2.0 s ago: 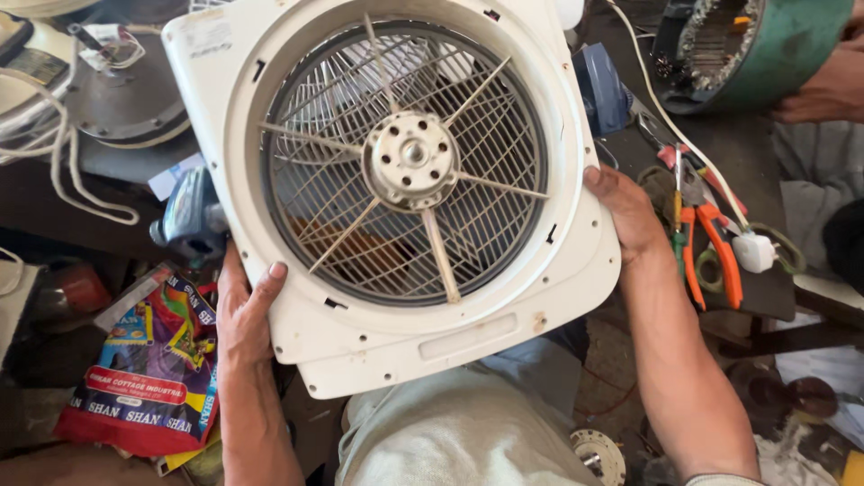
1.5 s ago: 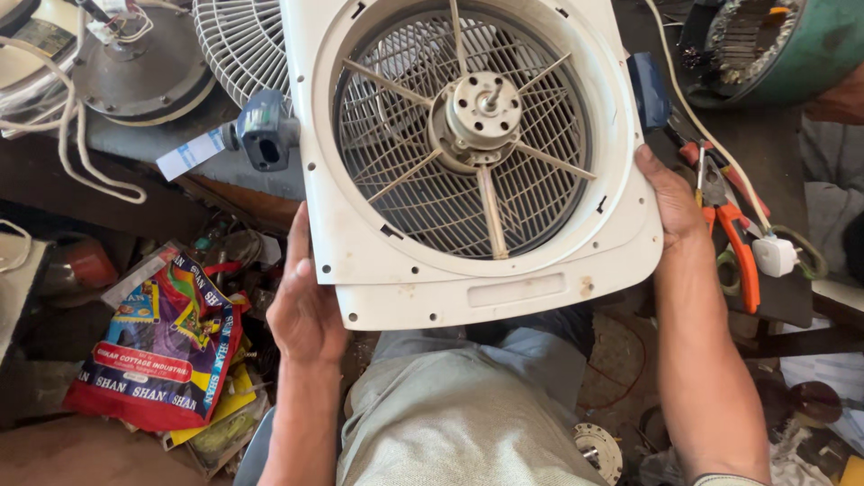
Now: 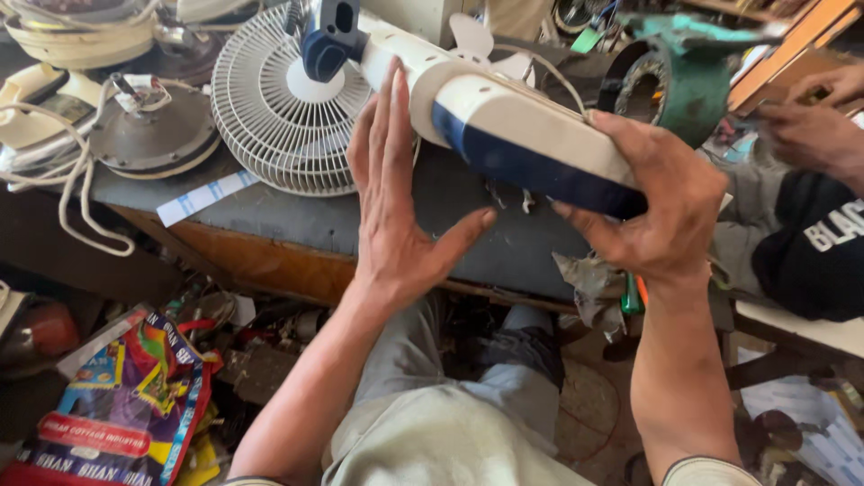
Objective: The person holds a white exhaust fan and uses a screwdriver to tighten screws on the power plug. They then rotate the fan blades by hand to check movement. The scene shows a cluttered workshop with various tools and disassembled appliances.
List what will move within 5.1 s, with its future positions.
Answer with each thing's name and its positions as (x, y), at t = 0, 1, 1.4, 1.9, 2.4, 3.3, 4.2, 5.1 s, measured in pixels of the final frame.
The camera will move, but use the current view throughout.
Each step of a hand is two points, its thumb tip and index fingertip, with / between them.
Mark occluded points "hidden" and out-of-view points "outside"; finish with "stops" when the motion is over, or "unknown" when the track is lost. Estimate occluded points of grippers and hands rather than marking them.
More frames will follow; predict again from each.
white square exhaust fan: (493, 119) (575, 22) (549, 102) (505, 161) (486, 173) (474, 187) hidden hidden
white power plug with cord: (703, 272) (703, 272) (703, 272) (703, 272) (703, 272) (703, 272) (837, 95) outside
left hand: (495, 210)/(394, 91) (551, 42)/outside (498, 149)/(458, 24) (455, 326)/(419, 265) (432, 316)/(431, 282) (393, 322)/(394, 282) unknown
right hand: (549, 192)/(603, 115) (644, 111)/outside (570, 188)/(637, 122) (506, 299)/(527, 269) (485, 329)/(492, 306) (636, 267)/(651, 245) (861, 84)/(839, 67) outside

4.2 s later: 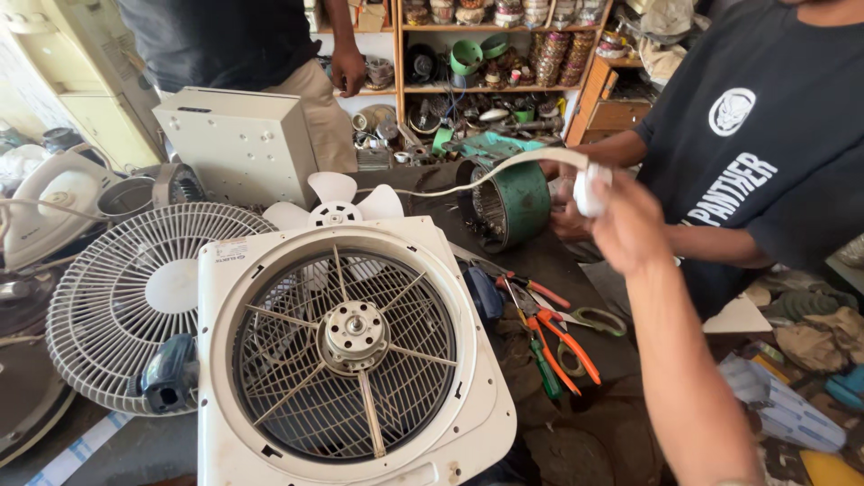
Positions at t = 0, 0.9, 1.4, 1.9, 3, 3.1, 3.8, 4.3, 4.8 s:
white square exhaust fan: hidden hidden (354, 332) (339, 333) (336, 332) (336, 332) (346, 337) (347, 336) (380, 347)
white power plug with cord: (590, 190) (656, 125) (673, 151) hidden hidden hidden (546, 179) hidden hidden
right hand: (600, 181)/(583, 170) (657, 105)/(653, 105) (615, 162)/(622, 136) (538, 258)/(537, 243) outside outside (470, 352)/(472, 332) (463, 363)/(473, 329) (478, 422)/(505, 389)

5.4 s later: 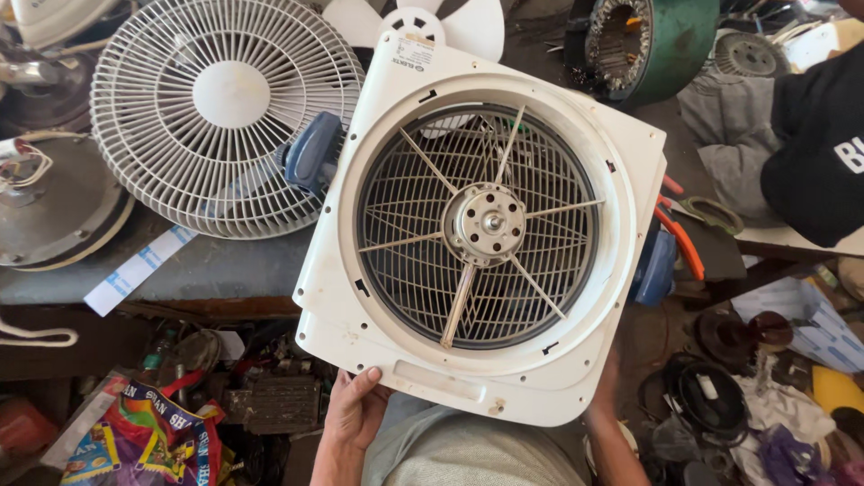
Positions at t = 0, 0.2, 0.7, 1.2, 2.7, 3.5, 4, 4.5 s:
right hand: (583, 342)/(585, 323) (539, 351)/(538, 333) (534, 347)/(532, 330) (530, 349)/(529, 331) (525, 355)/(524, 336) (522, 358)/(521, 337) (594, 376)/(593, 352) (638, 377)/(640, 360)

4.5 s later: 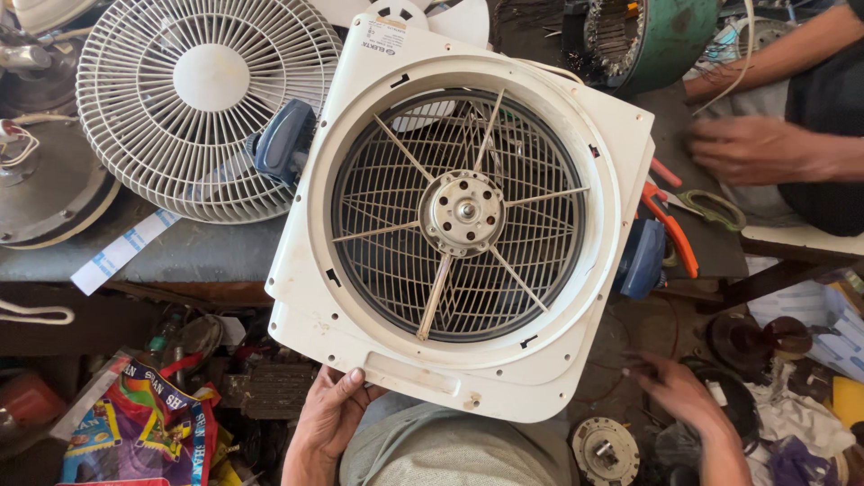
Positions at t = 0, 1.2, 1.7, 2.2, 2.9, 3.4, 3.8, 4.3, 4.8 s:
left hand: (360, 369)/(363, 343) (375, 375)/(380, 346) (375, 375)/(377, 346) (372, 373)/(365, 344) (364, 373)/(346, 337) (357, 369)/(335, 333) (351, 366)/(335, 333) (349, 368)/(342, 339) (354, 371)/(349, 342)
right hand: (630, 374)/(634, 357) (624, 377)/(619, 356) stops

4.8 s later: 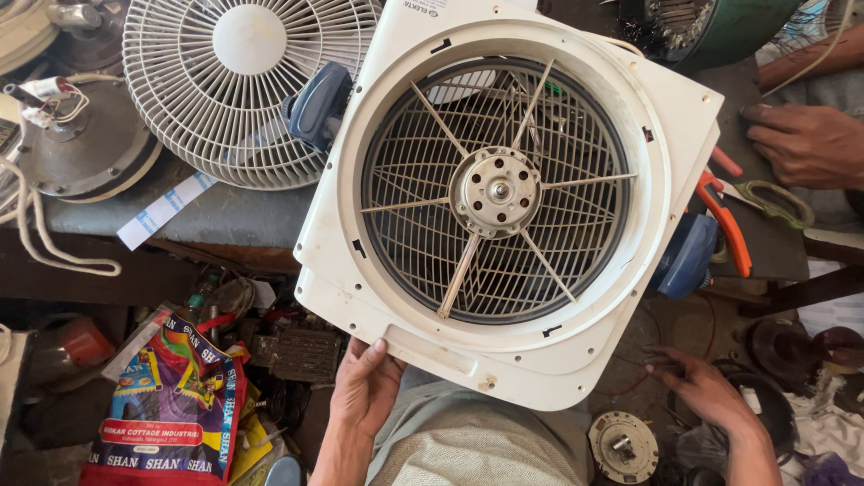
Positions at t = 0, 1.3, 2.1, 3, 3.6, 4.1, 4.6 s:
left hand: (381, 342)/(377, 313) (393, 341)/(400, 321) (404, 346)/(408, 324) (403, 344)/(404, 323) (413, 355)/(414, 325) (412, 352)/(413, 321) (408, 355)/(401, 320)

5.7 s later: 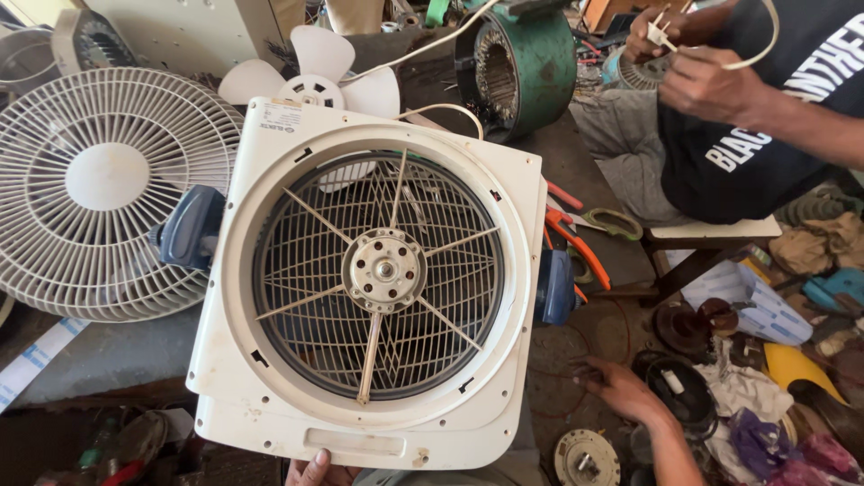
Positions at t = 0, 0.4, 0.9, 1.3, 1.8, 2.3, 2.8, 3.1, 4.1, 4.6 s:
white power plug with cord: (657, 34) (657, 34) (657, 34) (657, 34) (657, 34) (657, 34) (657, 34) (657, 34) (606, 160) (569, 304)
left hand: (324, 445)/(326, 406) (334, 439)/(332, 406) (315, 449)/(311, 397) (286, 417)/(282, 381) (276, 406)/(278, 384) (288, 401)/(294, 382) (291, 405)/(299, 385) (296, 403)/(299, 379) (277, 415)/(285, 387) (260, 433)/(248, 378)
right hand: (583, 381)/(577, 363) (678, 275)/(674, 258) (617, 220)/(615, 201) (606, 224)/(606, 201) (567, 253)/(563, 234) (378, 264)/(379, 247) (382, 268)/(379, 237) (387, 280)/(387, 231) (612, 170)/(623, 149) (587, 301)/(583, 267)

